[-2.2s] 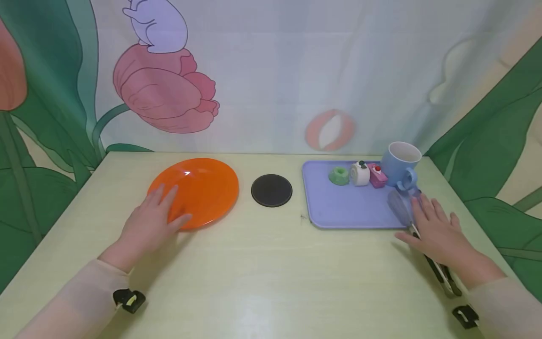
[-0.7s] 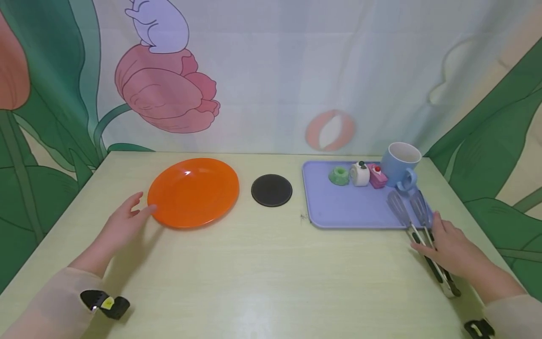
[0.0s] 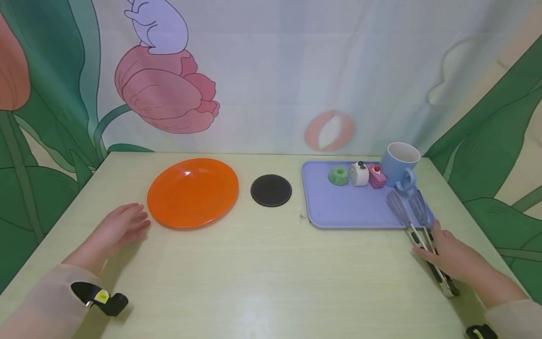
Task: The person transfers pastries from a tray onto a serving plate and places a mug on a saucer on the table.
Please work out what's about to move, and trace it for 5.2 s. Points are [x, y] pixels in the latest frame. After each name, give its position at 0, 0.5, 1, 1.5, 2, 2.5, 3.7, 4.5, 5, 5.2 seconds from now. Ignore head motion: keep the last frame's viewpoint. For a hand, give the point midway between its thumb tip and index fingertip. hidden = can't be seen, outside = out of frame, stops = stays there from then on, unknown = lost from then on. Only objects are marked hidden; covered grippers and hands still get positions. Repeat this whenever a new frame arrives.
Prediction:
metal serving tongs: [419, 233] [419, 233] [419, 234] [420, 230] [426, 227] [425, 226] [413, 220] [404, 219] [399, 216] [397, 215]
left hand: [152, 201] [163, 205] [169, 208] stops
right hand: [412, 228] [410, 229] [412, 229] [413, 231] [424, 234] [424, 236] [407, 227] [398, 222] [393, 219] [391, 217]

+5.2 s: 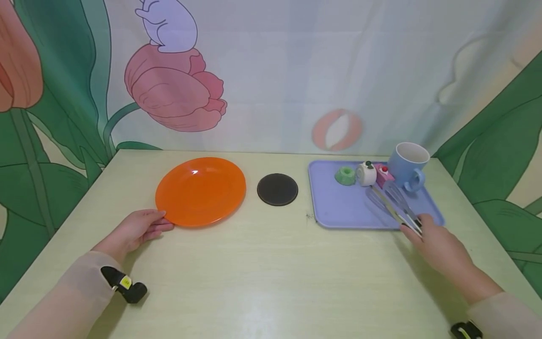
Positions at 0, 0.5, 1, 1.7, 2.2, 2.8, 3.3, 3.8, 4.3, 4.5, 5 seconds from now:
metal serving tongs: [406, 216] [400, 214] [395, 212] [390, 211] [386, 210] [384, 209] [383, 206] [381, 205] stops
right hand: [399, 218] [395, 216] [390, 215] [385, 213] [380, 212] [378, 212] [377, 210] [374, 210] stops

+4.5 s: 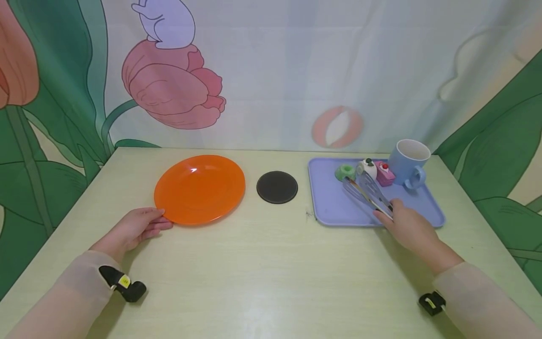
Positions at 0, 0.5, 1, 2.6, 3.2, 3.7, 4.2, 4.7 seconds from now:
metal serving tongs: [379, 202] [378, 202] [376, 200] [373, 197] [372, 197] [371, 196] stops
right hand: [374, 208] [371, 208] [371, 206] [369, 199] [368, 199] stops

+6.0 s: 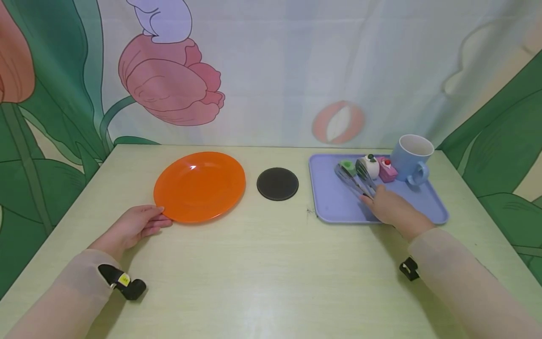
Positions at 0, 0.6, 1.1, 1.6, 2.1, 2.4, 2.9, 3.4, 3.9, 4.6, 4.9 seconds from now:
metal serving tongs: [367, 188] [367, 188] [368, 189] [370, 191] [370, 192] [370, 192] [370, 193] [366, 192] [362, 192] [357, 193] [354, 192]
green ring-shaped pastry: [346, 168] [346, 167] [347, 169] [347, 170] [346, 171] [347, 171] [346, 171] [342, 170] [337, 171] [331, 171] [328, 171]
right hand: [363, 191] [363, 191] [363, 191] [365, 195] [365, 195] [365, 196] [365, 196] [362, 196] [359, 197] [354, 197] [352, 196]

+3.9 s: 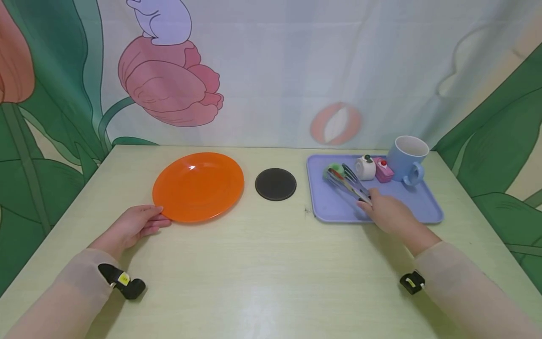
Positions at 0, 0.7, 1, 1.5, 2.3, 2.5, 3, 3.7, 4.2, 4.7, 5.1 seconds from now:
metal serving tongs: [359, 192] [354, 193] [351, 192] [347, 193] [341, 193] [338, 193] [335, 193] [329, 192] [319, 192] [313, 193] [305, 193]
green ring-shaped pastry: [335, 171] [329, 172] [325, 171] [321, 172] [315, 172] [312, 172] [309, 173] [302, 172] [292, 172] [284, 173] [277, 174]
right hand: [356, 197] [351, 197] [349, 196] [346, 198] [340, 197] [338, 196] [335, 196] [329, 195] [321, 195] [314, 198] [308, 198]

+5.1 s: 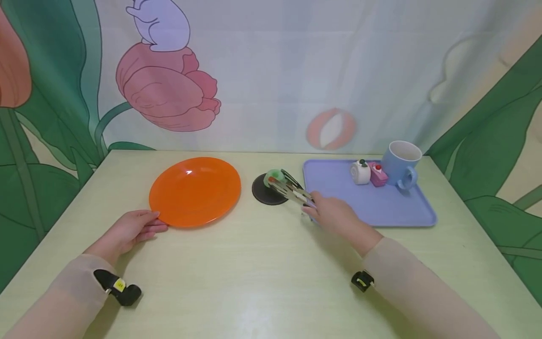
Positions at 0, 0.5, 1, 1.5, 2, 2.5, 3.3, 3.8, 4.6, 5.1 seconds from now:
metal serving tongs: [302, 197] [295, 197] [290, 197] [284, 198] [276, 197] [271, 195] [262, 194] [255, 195] [244, 196] [239, 196]
green ring-shaped pastry: [274, 178] [268, 178] [263, 179] [256, 179] [248, 178] [244, 178] [234, 179] [227, 180] [216, 182] [211, 182]
right hand: [305, 202] [299, 203] [293, 202] [287, 200] [281, 201] [277, 200] [269, 201] [263, 202] [251, 202] [248, 203]

